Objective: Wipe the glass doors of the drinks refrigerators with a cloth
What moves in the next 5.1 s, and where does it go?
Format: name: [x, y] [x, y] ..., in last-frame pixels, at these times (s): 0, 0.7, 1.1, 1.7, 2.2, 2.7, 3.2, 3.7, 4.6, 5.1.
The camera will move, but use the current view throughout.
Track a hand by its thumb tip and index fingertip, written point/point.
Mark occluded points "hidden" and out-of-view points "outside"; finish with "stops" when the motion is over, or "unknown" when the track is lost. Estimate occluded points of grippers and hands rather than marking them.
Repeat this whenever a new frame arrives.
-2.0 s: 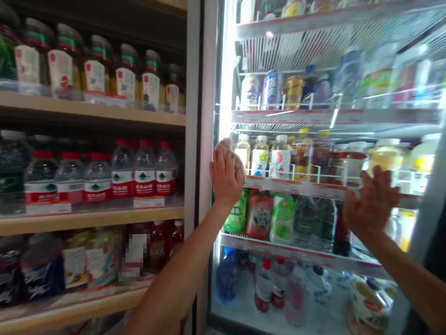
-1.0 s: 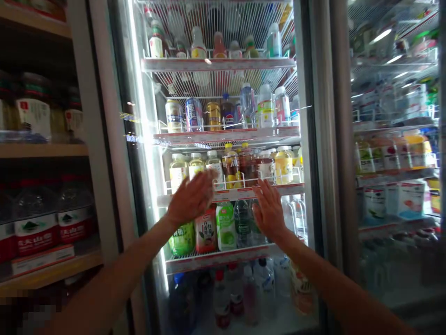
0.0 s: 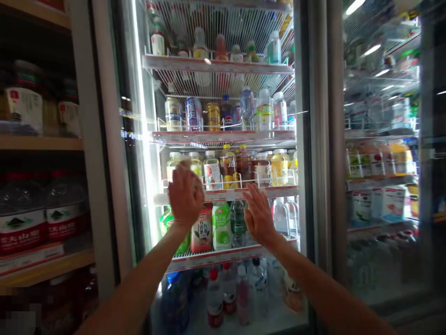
small beige cleaning cloth: [188, 177] [266, 172] [281, 169] [267, 172] [235, 190] [242, 196] [263, 202] [296, 207] [280, 223] [259, 239]
left hand: [195, 187]/[186, 169] [190, 209]/[182, 190] [190, 209]/[183, 190] [192, 208]/[182, 190] [195, 209]/[183, 190] [199, 217]/[189, 199] [202, 223]/[194, 206] [207, 235]/[202, 220] [196, 263]/[195, 247] unknown
right hand: [246, 210]/[242, 191] [258, 182]/[260, 166] [268, 181]/[270, 164] [265, 186]/[270, 168] [242, 206]/[238, 190] [250, 213]/[245, 196] [262, 216]/[260, 201] [275, 223]/[279, 207] [261, 242]/[264, 226] [263, 256]/[260, 241]

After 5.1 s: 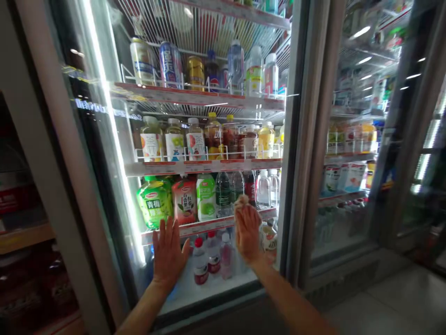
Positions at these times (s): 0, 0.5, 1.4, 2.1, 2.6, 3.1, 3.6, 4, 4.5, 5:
small beige cleaning cloth: [243, 207] [231, 222] [209, 224] [156, 249] [181, 220] [217, 209] [226, 235] [240, 226] [274, 190] [295, 181]
right hand: [246, 221]/[245, 207] [239, 235]/[233, 221] [210, 240]/[197, 228] [151, 260]/[135, 251] [182, 246]/[168, 235] [216, 233]/[204, 220] [228, 239]/[215, 231] [245, 227]/[232, 217] [267, 215]/[261, 202] [278, 197]/[284, 182]

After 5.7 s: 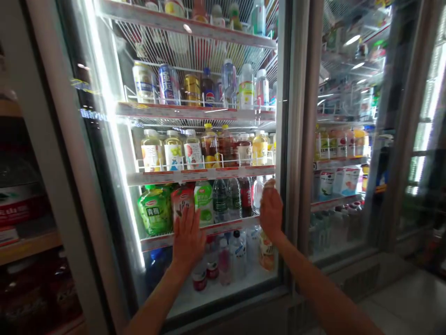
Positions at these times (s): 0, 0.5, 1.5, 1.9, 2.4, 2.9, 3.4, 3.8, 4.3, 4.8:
small beige cleaning cloth: [270, 191] [263, 184] [245, 184] [244, 185] [264, 174] [237, 179] [221, 189] [209, 188] [186, 191] [122, 194]
left hand: [202, 229]/[201, 209] [206, 223]/[205, 204] [201, 217]/[198, 198] [198, 213]/[192, 194] [197, 214]/[193, 194] [194, 216]/[185, 197] [198, 214]/[194, 196] [203, 198]/[203, 183] [183, 205]/[186, 189] [155, 204]/[144, 188]
right hand: [259, 204]/[260, 190] [252, 200]/[254, 184] [242, 196]/[239, 182] [241, 198]/[237, 184] [245, 192]/[246, 175] [234, 196]/[231, 180] [219, 204]/[217, 186] [247, 195]/[253, 177] [245, 197]/[249, 181] [244, 198]/[249, 182]

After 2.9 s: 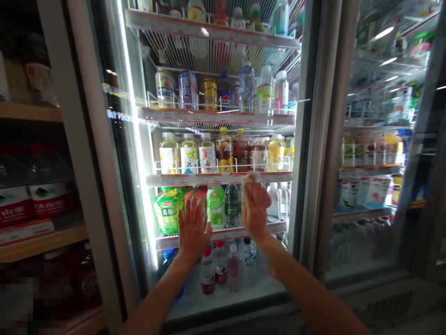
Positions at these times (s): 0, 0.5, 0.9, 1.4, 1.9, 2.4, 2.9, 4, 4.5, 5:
small beige cleaning cloth: [254, 186] [236, 195] [224, 193] [201, 195] [143, 194] [152, 186] [223, 207] [268, 203] [286, 171] [260, 148]
left hand: [208, 220]/[201, 201] [212, 219]/[210, 201] [218, 203]/[219, 188] [198, 209]/[201, 193] [172, 206]/[163, 190] [177, 203]/[166, 186] [213, 215]/[219, 201] [260, 206]/[272, 196] [283, 191]/[297, 183] [267, 173]/[276, 160]
right hand: [249, 203]/[247, 187] [233, 210]/[233, 192] [264, 203]/[271, 185] [260, 204]/[267, 189] [259, 205]/[266, 189] [260, 208]/[264, 191] [257, 211]/[258, 195] [291, 207]/[293, 190] [309, 203]/[313, 186] [298, 191]/[305, 173]

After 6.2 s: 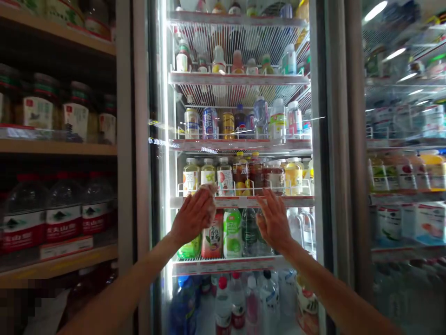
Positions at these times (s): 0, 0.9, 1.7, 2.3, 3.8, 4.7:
small beige cleaning cloth: [208, 198] [195, 161] [288, 163] [281, 183] [185, 229] [265, 224]
left hand: [199, 203]/[203, 186] [216, 181]/[211, 162] [291, 182]/[298, 168] [285, 214]/[295, 202] [186, 249]/[192, 234] [193, 267]/[183, 247]
right hand: [260, 211]/[257, 193] [270, 205]/[269, 186] [326, 211]/[326, 191] [327, 221]/[326, 202] [233, 247]/[226, 228] [249, 242]/[245, 229]

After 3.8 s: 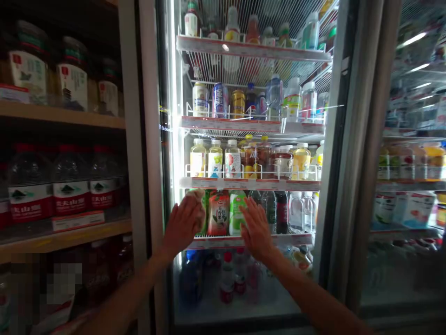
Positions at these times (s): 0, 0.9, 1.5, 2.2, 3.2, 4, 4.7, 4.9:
small beige cleaning cloth: [196, 207] [275, 204] [310, 221] [260, 239] [219, 248] [191, 222] [239, 233] [252, 215]
left hand: [198, 225]/[203, 211] [205, 241]/[195, 223] [220, 250]/[212, 232] [231, 254]/[223, 234] [190, 264]/[181, 244] [167, 269]/[155, 248] [203, 252]/[197, 232] [210, 248]/[205, 228]
right hand: [245, 224]/[238, 206] [259, 220]/[255, 208] [287, 230]/[295, 214] [262, 256]/[258, 239] [219, 266]/[211, 246] [191, 251]/[178, 236] [239, 250]/[228, 234] [246, 241]/[240, 223]

